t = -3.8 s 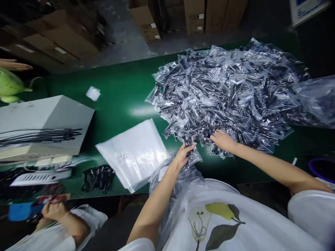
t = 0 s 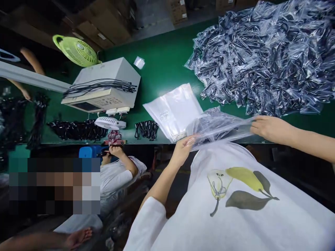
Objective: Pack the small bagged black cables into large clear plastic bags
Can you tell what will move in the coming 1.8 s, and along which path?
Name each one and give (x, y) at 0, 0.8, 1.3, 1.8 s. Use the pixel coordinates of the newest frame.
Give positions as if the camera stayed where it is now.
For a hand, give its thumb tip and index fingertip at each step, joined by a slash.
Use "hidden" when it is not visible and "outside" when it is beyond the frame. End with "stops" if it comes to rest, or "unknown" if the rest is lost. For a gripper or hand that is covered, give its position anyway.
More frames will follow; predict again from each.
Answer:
large clear bag full of bagged cables: (216, 128) (221, 128) (219, 123) (222, 121)
left hand: (194, 139)/(198, 138) (223, 125)/(222, 118) (233, 139)/(235, 136) (209, 135)/(218, 126)
right hand: (254, 137)/(256, 136) (253, 134)/(252, 138) (252, 130)/(250, 135) (250, 121)/(253, 122)

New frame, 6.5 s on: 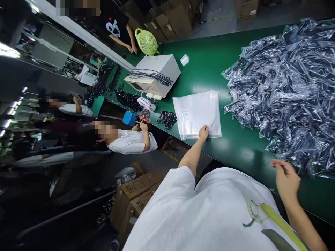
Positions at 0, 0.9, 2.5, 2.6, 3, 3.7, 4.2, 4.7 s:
large clear plastic bag with label: (199, 116) (198, 116) hidden hidden (205, 123) stops
handful of small bagged black cables: hidden hidden hidden hidden hidden (310, 171) (246, 143) (248, 148)
handful of small bagged black cables: hidden hidden hidden hidden hidden outside (307, 168) outside
left hand: (210, 128)/(210, 128) (198, 124)/(200, 125) unknown
right hand: (271, 165)/(267, 161) (218, 146)/(218, 147) unknown

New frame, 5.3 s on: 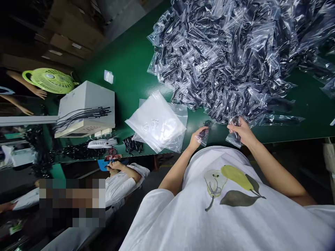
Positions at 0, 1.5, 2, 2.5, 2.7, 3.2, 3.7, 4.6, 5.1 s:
handful of small bagged black cables: (204, 134) (207, 131) (209, 132) (225, 133) (224, 129) (218, 122) (218, 125) (210, 126) (207, 129)
handful of small bagged black cables: (234, 132) (296, 135) (290, 113) (283, 103) (280, 98) (270, 83) hidden hidden hidden
left hand: (206, 135)/(209, 127) (227, 131)/(224, 133) (231, 127)/(230, 125) (243, 121)/(237, 122) (236, 116)/(234, 115) (217, 113)/(216, 109) (203, 125)/(206, 120) (185, 140)/(187, 130) (185, 155)/(186, 140)
right hand: (228, 127)/(232, 122) (296, 125)/(297, 128) (289, 102)/(293, 102) (228, 117)/(230, 107) (257, 87)/(253, 80) (256, 84)/(263, 77) (207, 117)/(209, 115) (187, 130)/(190, 122) (179, 148)/(182, 140)

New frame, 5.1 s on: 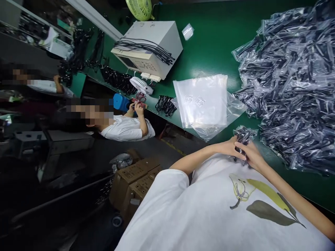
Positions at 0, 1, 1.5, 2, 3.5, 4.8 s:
large clear plastic bag with label: (212, 108) (212, 120) (235, 139) (219, 125) stops
handful of small bagged black cables: (243, 141) (220, 128) (215, 119) (209, 109) stops
left hand: (245, 155)/(247, 142) (209, 129)/(213, 125) (229, 184)/(240, 179) (235, 148)/(234, 146) outside unknown
right hand: (234, 143)/(236, 138) (215, 137)/(214, 127) unknown

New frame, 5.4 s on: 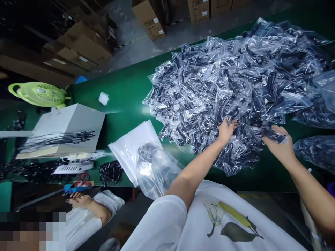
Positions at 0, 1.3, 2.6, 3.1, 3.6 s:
handful of small bagged black cables: (272, 135) (222, 140) (211, 157) (206, 158) hidden
left hand: (234, 124)/(233, 118) (195, 147)/(195, 145) (188, 151)/(186, 146) (174, 170)/(177, 157) (164, 210)/(161, 190)
right hand: (261, 136)/(264, 135) (214, 131)/(218, 126) (206, 147)/(209, 146) (195, 154)/(201, 145) unknown

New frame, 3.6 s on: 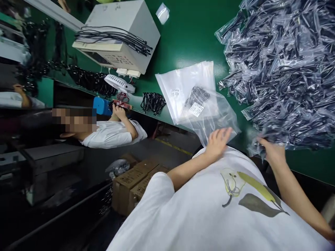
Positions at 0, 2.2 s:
large clear plastic bag with label: (208, 117) (206, 125)
left hand: (231, 147)/(232, 130) (209, 157)/(213, 158)

